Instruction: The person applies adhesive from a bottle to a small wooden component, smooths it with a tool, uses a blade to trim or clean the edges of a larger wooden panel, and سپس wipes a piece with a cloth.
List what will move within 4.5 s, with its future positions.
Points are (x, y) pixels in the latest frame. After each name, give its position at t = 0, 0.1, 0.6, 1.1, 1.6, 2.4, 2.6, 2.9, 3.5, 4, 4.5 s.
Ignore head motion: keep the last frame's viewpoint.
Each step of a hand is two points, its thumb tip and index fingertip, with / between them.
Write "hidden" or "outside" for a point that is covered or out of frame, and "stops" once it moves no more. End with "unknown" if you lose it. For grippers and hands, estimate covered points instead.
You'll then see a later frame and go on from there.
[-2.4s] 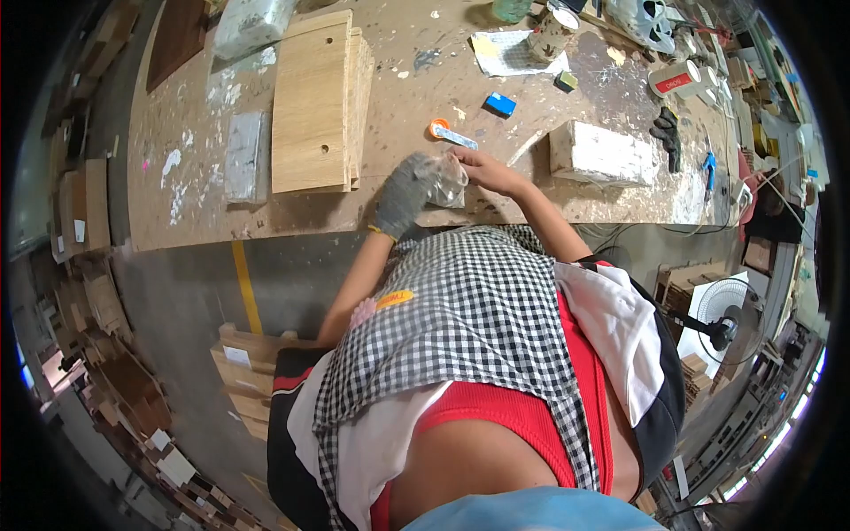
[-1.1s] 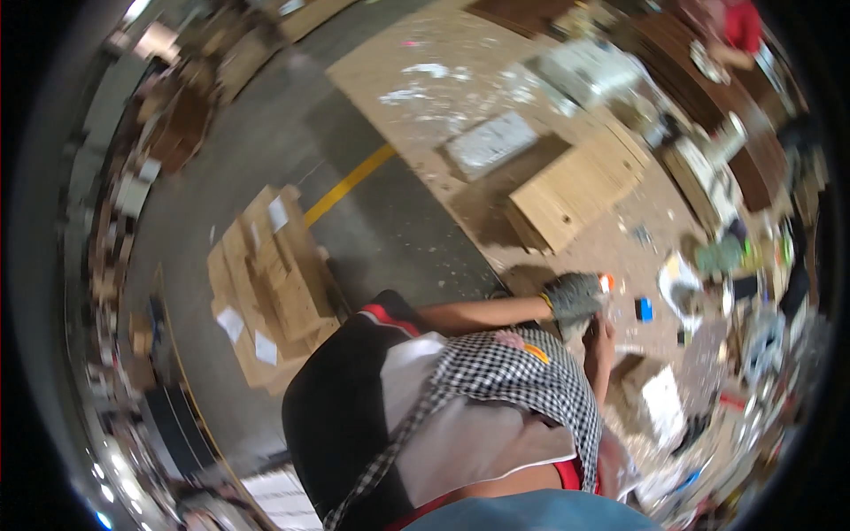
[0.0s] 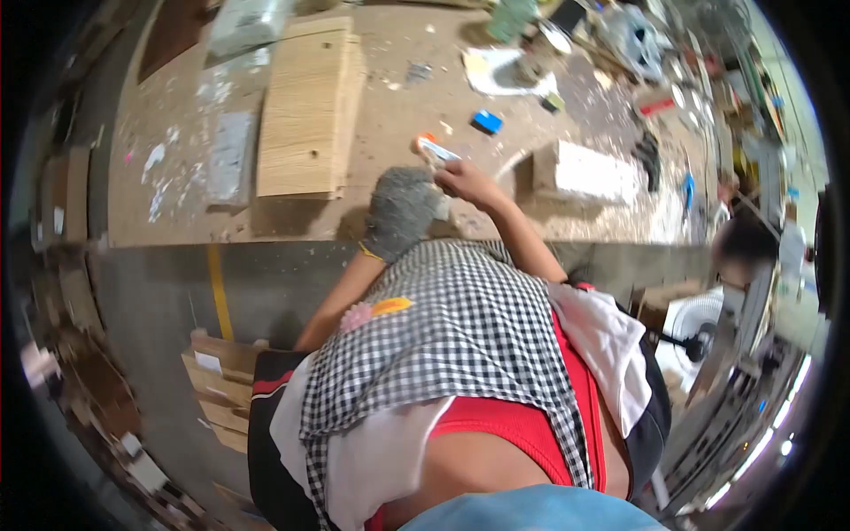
small clear plastic bag of white powder: (440, 203) (446, 201) (444, 200) (442, 199) (438, 204) (433, 201) (435, 197) (439, 198) (437, 192) (436, 185) (437, 182)
left hand: (438, 199)/(439, 190) (443, 198)/(445, 184) (441, 188)/(444, 174) (438, 190)/(442, 182) (431, 193)/(440, 185) (427, 183)/(427, 178) (427, 182)/(423, 174) (430, 179)/(426, 173) (425, 175)/(427, 167) (427, 163)/(429, 154) (424, 170)/(426, 159)
right hand: (438, 173)/(448, 189) (438, 171)/(444, 182) (463, 184)/(465, 180) (489, 144)/(486, 141) (445, 187)/(439, 178) (437, 194)/(436, 194) (445, 183)/(451, 181) (440, 180)/(437, 163) (436, 164)/(428, 165) (441, 161)/(439, 155) (446, 163)/(441, 156)

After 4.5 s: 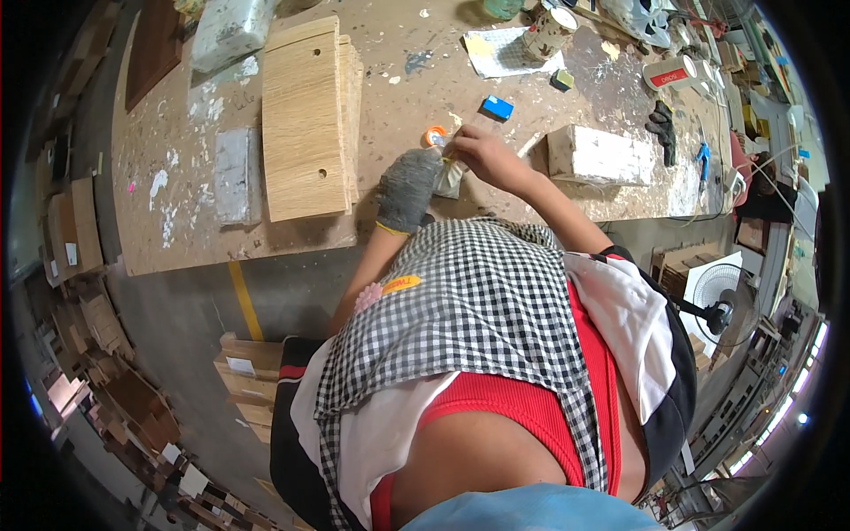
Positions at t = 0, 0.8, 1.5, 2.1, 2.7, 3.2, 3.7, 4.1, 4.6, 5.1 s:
small clear plastic bag of white powder: (449, 178) (449, 172) (434, 151) outside outside hidden hidden hidden hidden outside
orange bottle cap: (434, 137) (434, 137) (434, 137) (434, 137) (434, 137) (434, 137) (434, 137) (437, 134) (433, 127) (469, 143)
flat metal blade: (454, 146) (454, 146) (454, 146) (454, 146) (454, 146) (454, 146) (451, 136) (444, 131) (507, 64) (570, 7)
left hand: (434, 167)/(434, 156) (437, 168)/(438, 165) (458, 186)/(454, 176) (376, 252)/(368, 243) (367, 256)/(362, 248) (367, 262)/(363, 253) (433, 145)/(425, 112) (438, 147)/(427, 113) (440, 137)/(418, 113) (476, 155)/(453, 126)
right hand: (455, 157)/(449, 150) (479, 143)/(480, 155) (462, 183)/(446, 158) outside outside (475, 177)/(469, 159) (460, 149)/(454, 132) (458, 143)/(449, 130) (501, 147)/(485, 133) (546, 30)/(576, 19)

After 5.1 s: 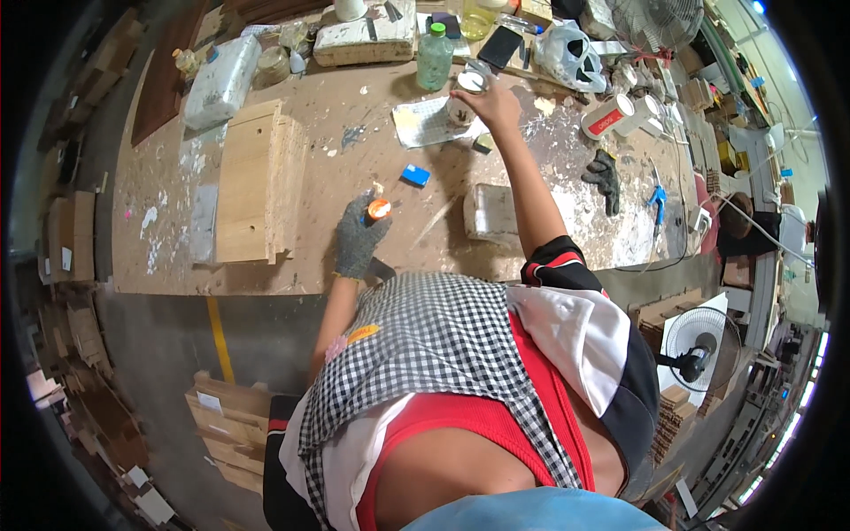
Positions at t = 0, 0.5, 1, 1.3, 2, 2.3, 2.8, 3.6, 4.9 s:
orange bottle cap: (379, 208) (396, 203) (422, 163) (421, 150) (434, 128) (434, 128) (431, 128) (440, 114) (448, 111)
flat metal blade: (478, 69) (468, 79) (459, 88) (470, 95) (471, 97) (472, 100) (474, 103) (520, 97) (526, 97)
stained paper cup with white contents: (464, 101) (528, 101) (538, 113) stops
left hand: (388, 219)/(369, 194) (405, 215)/(388, 193) (426, 178)/(418, 155) (427, 163)/(417, 142) (438, 141)/(428, 120) (437, 140)/(428, 121) (435, 142)/(425, 123) (445, 128)/(433, 110) (459, 124)/(444, 106)
right hand: (452, 96)/(488, 80) (524, 99)/(548, 89) (460, 96)/(458, 85) (466, 100)/(470, 96) (466, 106)/(477, 106) (467, 109)/(478, 111) (472, 110)/(481, 112) (500, 104)/(499, 112) (507, 101)/(505, 106)

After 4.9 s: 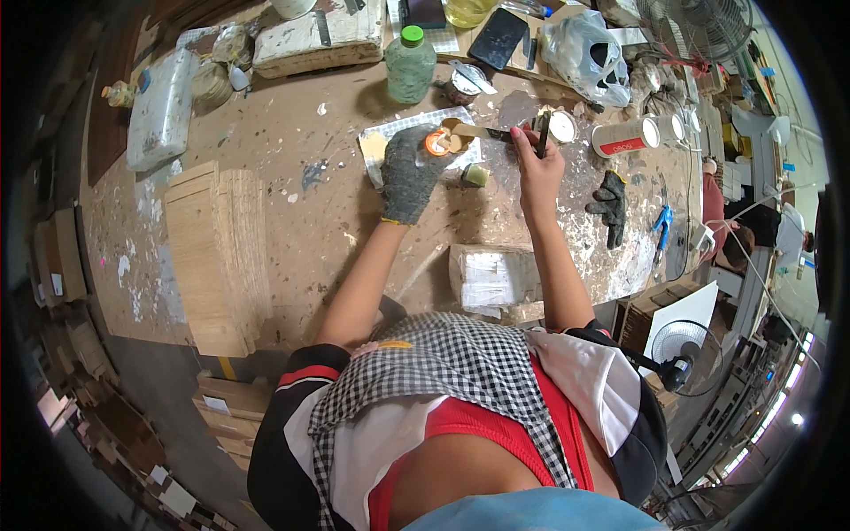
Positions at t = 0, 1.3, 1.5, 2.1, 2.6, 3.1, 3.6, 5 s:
orange bottle cap: (437, 142) (431, 141) (431, 142) (434, 144) (400, 174) (402, 190) stops
flat metal blade: (543, 134) (508, 146) (487, 153) (510, 133) (425, 173) (417, 195) stops
dark spatula coated in tan paste: (483, 131) (464, 141) (455, 145) (478, 129) (465, 135) stops
left hand: (451, 157)/(432, 132) (441, 156)/(425, 130) (444, 155)/(425, 131) (449, 156)/(429, 133) (411, 185)/(389, 162) (411, 201)/(396, 183) stops
right hand: (517, 132)/(513, 137) (488, 143)/(496, 146) (487, 153)/(492, 150) (503, 141)/(513, 140) (447, 180)/(443, 169) (441, 210)/(432, 197) stops

